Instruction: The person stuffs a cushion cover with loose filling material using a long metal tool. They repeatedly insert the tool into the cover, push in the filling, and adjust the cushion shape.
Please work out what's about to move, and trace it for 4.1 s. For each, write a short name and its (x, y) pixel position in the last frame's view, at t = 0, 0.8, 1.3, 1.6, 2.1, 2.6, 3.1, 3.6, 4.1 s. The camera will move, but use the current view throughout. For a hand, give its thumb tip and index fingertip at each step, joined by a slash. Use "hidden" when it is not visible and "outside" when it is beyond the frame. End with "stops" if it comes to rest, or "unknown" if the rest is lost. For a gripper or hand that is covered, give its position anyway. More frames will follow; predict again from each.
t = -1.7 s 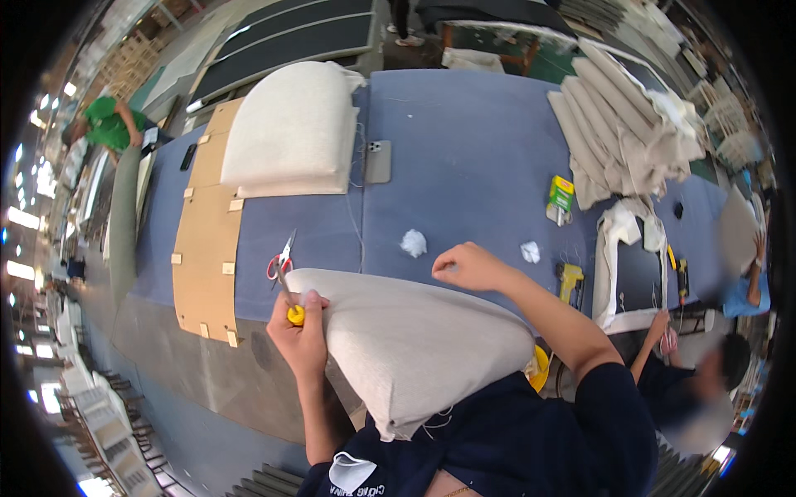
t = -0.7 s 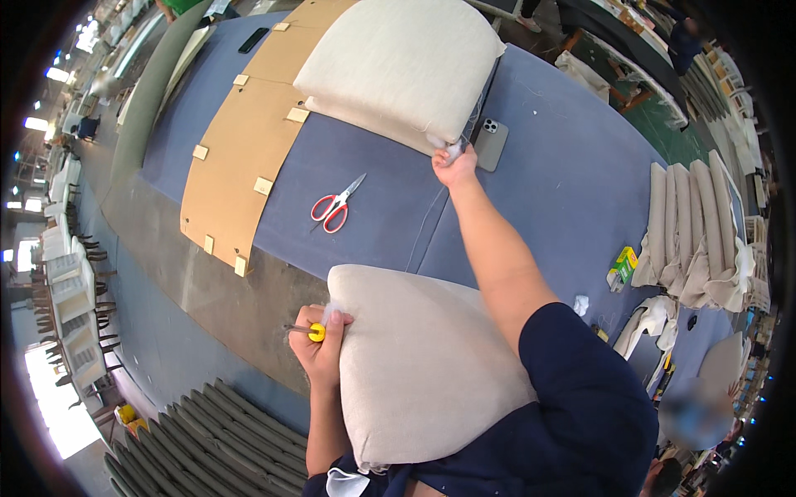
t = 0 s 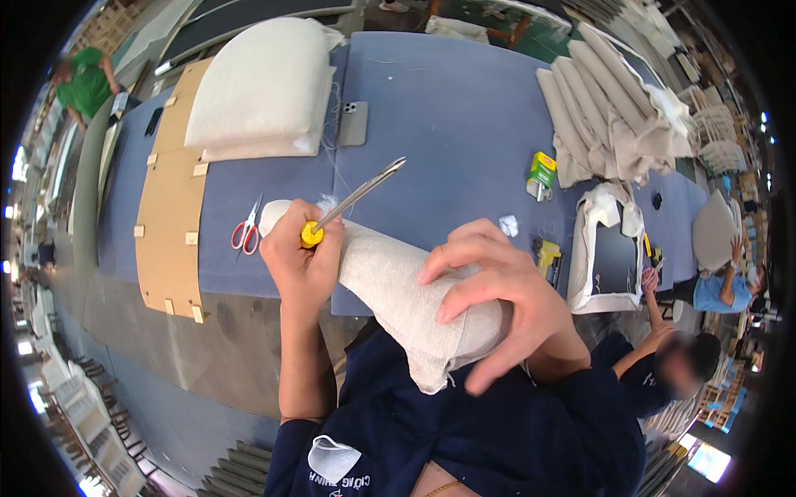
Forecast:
beige fabric-covered seat cushion: (404, 292) (461, 235) (432, 233) (433, 245) (417, 250) (414, 251) (413, 256) (421, 259) (429, 268)
yellow-handled long metal tool: (348, 203) (448, 273) (484, 252) (464, 283) (452, 285) (436, 294) (442, 293) (435, 307) (426, 336)
small tuft of white fiber filling: (327, 205) (494, 287) (495, 260) (510, 243) (511, 241) (511, 238) (510, 254) (512, 265) hidden
left hand: (334, 216)/(323, 229) (475, 288)/(480, 280) (470, 291)/(466, 267) (438, 311)/(442, 298) (429, 309)/(434, 288) (411, 322)/(413, 305) (416, 321)/(417, 303) (401, 333)/(404, 317) (399, 354)/(400, 336)
right hand: (471, 384)/(446, 316) (543, 212)/(544, 225) (508, 248)/(526, 226) (523, 237)/(534, 215) (517, 266)/(530, 248) (524, 222)/(519, 211) (519, 249)/(519, 230) (522, 256)/(508, 199) (508, 349)/(486, 238)

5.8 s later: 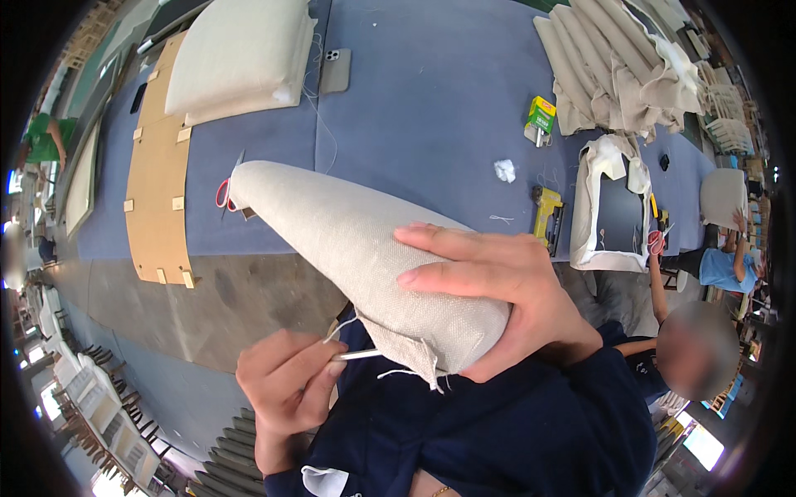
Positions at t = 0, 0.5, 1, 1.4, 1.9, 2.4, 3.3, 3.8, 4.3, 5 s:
beige fabric-covered seat cushion: (373, 261) (442, 272) (442, 272) (442, 272) (442, 272) (399, 169) (359, 171) (341, 175) (366, 176) (376, 169)
yellow-handled long metal tool: (354, 355) (246, 345) (482, 106) (494, 105) (408, 49) (288, 23) (415, 214) (417, 220) (432, 241) (435, 223)
wad of white fiber filling: hidden (514, 204) (460, 150) (477, 129) (559, 167) hidden hidden hidden hidden hidden
small tuft of white fiber filling: hidden hidden hidden hidden (430, 105) (372, 82) (464, 165) (480, 180) (490, 165) (507, 173)
left hand: (344, 362)/(336, 348) (269, 340)/(268, 326) (451, 143)/(439, 118) (462, 149)/(432, 151) (408, 111)/(410, 108) (362, 104)/(350, 98) (392, 259)/(390, 239) (382, 263)/(380, 240) (393, 274)/(395, 257) (391, 268)/(395, 245)
right hand: (451, 354)/(403, 279) (523, 253)/(437, 166) (468, 116)/(419, 83) (494, 118)/(474, 140) (563, 162)/(556, 156) (459, 87)/(468, 55) (462, 140)/(466, 118) (472, 172)/(481, 150) (494, 144)/(491, 127) (521, 160)/(504, 94)

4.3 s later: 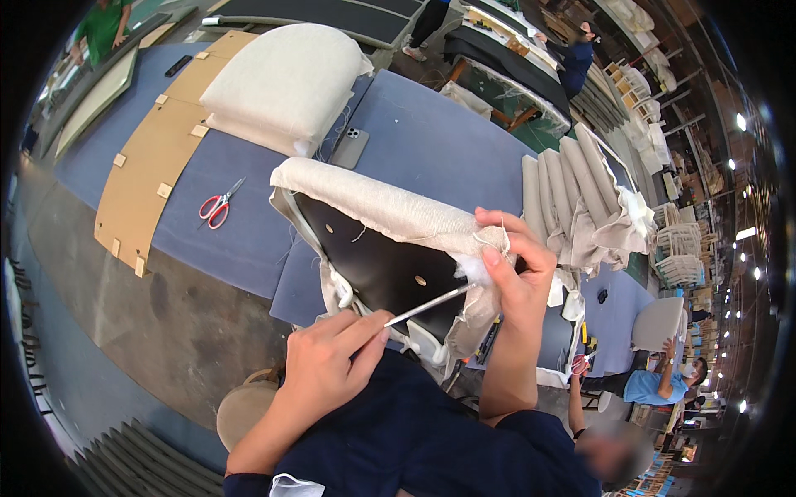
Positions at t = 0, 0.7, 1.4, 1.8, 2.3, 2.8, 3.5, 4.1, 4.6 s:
beige fabric-covered seat cushion: (392, 248) (399, 247) (410, 280) (406, 296) (416, 271) (447, 292) (426, 315) (416, 320) (407, 317)
yellow-handled long metal tool: (414, 312) (422, 299) (390, 340) (376, 358) (392, 292) (430, 317) (397, 355) (383, 369) (390, 371)
left hand: (377, 329)/(382, 317) (378, 323)/(388, 307) (362, 351)/(384, 326) (342, 362)/(368, 342) (372, 301)/(369, 291) (405, 314)/(423, 306) (375, 354)/(410, 339) (361, 369)/(391, 353) (373, 372)/(403, 355)
right hand: (481, 255)/(482, 243) (496, 269)/(496, 224) (453, 362)/(466, 277) (445, 383)/(463, 304) (448, 337)/(493, 275) (478, 356)/(526, 313) (469, 388)/(507, 321) (463, 395)/(497, 326) (456, 399)/(492, 331)

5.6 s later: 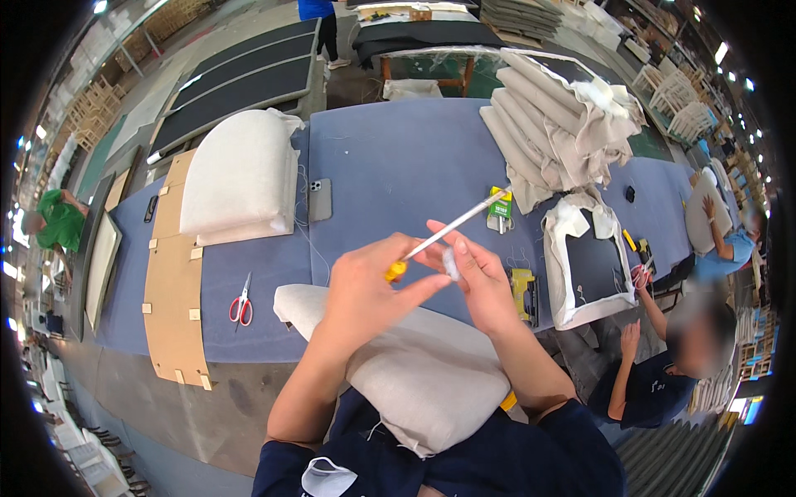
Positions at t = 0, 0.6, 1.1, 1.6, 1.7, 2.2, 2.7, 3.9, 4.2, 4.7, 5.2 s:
beige fabric-covered seat cushion: (417, 373) (417, 373) (394, 307) (394, 245) (374, 251) (404, 262) (398, 261) (397, 320) (396, 309) stops
yellow-handled long metal tool: (444, 232) (438, 229) (418, 128) (454, 220) (460, 203) (427, 285) (406, 282) (371, 372) (364, 352) stops
small tuft of white fiber filling: hidden hidden (425, 162) (454, 257) (456, 254) (465, 242) hidden hidden hidden hidden hidden
left hand: (439, 272)/(424, 255) (419, 262)/(411, 274) (411, 167)/(415, 160) (443, 250)/(436, 252) (446, 244)/(433, 238) (401, 311)/(406, 302) (389, 299)/(390, 287) (360, 377)/(360, 358) (354, 361)/(356, 344) stops
right hand: (458, 240)/(430, 227) (487, 230)/(479, 238) (443, 335)/(434, 300) (461, 213)/(466, 209) (453, 220)/(457, 212) (461, 223)/(463, 208) (457, 263)/(455, 235) (447, 373)/(416, 294) (438, 354)/(409, 275) (437, 346)/(408, 270) (444, 357)/(410, 276)

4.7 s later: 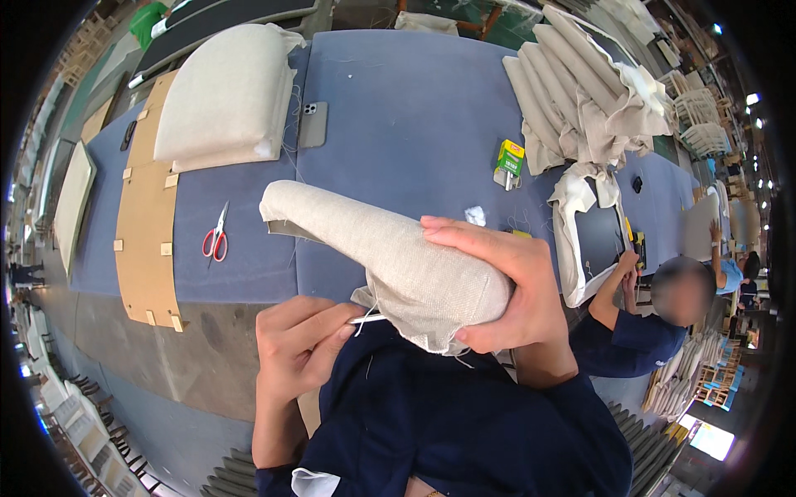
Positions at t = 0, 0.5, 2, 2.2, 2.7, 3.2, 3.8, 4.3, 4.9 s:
beige fabric-covered seat cushion: (398, 261) (395, 264) (392, 300) (391, 304) (393, 299) (392, 300) (395, 290) (404, 337) (404, 337)
yellow-handled long metal tool: (361, 321) (359, 321) (361, 392) (363, 398) (353, 387) (355, 386) (334, 393) (356, 222) (383, 191)
wad of white fiber filling: hidden hidden hidden hidden hidden (485, 334) (490, 277) (491, 233) hidden
small tuft of white fiber filling: hidden hidden hidden hidden hidden hidden hidden (457, 288) (382, 238)
left hand: (345, 325)/(350, 310) (347, 325)/(351, 310) (351, 401)/(348, 380) (352, 406)/(350, 385) (344, 392)/(347, 375) (345, 391)/(345, 374) (303, 396)/(305, 382) (364, 272)/(351, 249) (379, 230)/(371, 230)
right hand: (455, 329)/(435, 233) (462, 344)/(434, 239) (447, 383)/(437, 307) (443, 384)/(432, 311) (445, 383)/(437, 317) (430, 386)/(464, 354) (444, 379)/(463, 356) (475, 247)/(448, 219) (421, 227)/(414, 217)

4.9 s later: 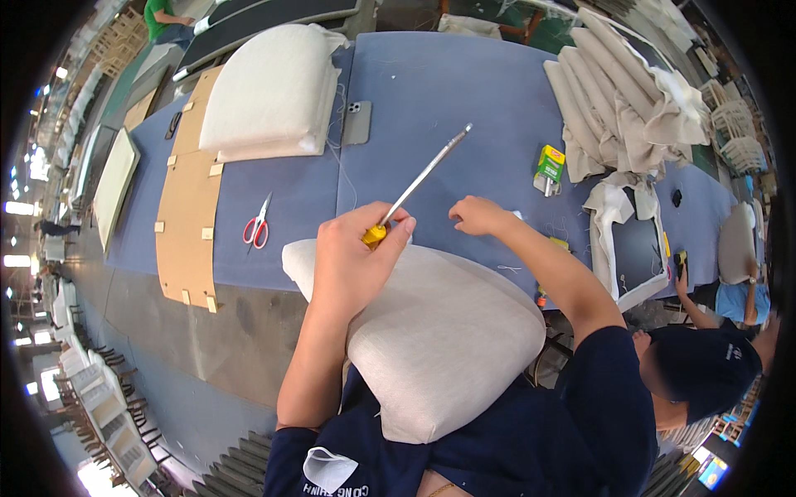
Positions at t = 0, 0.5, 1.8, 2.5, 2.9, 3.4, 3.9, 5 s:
beige fabric-covered seat cushion: (435, 335) (435, 335) (451, 270) (418, 206) (446, 217) (440, 213) (446, 219) (436, 259)
yellow-handled long metal tool: (414, 186) (353, 185) (328, 164) (492, 213) (465, 259) (467, 255) (470, 269) (421, 355)
small tuft of white fiber filling: (417, 236) (399, 222) (397, 160) (487, 259) (518, 219) (518, 211) (530, 212) hidden
left hand: (409, 224)/(401, 224) (355, 221)/(349, 223) (382, 161)/(377, 158) (471, 249)/(461, 235) (441, 298)/(440, 281) (434, 289)/(440, 263) (434, 302)/(436, 290) (391, 366)/(393, 349)
right hand: (457, 228)/(451, 219) (398, 223)/(398, 219) (473, 347)/(487, 312) (479, 216)/(493, 215) (505, 193)/(518, 187) (508, 200)/(520, 190) (522, 190)/(516, 183) (496, 354)/(499, 300)

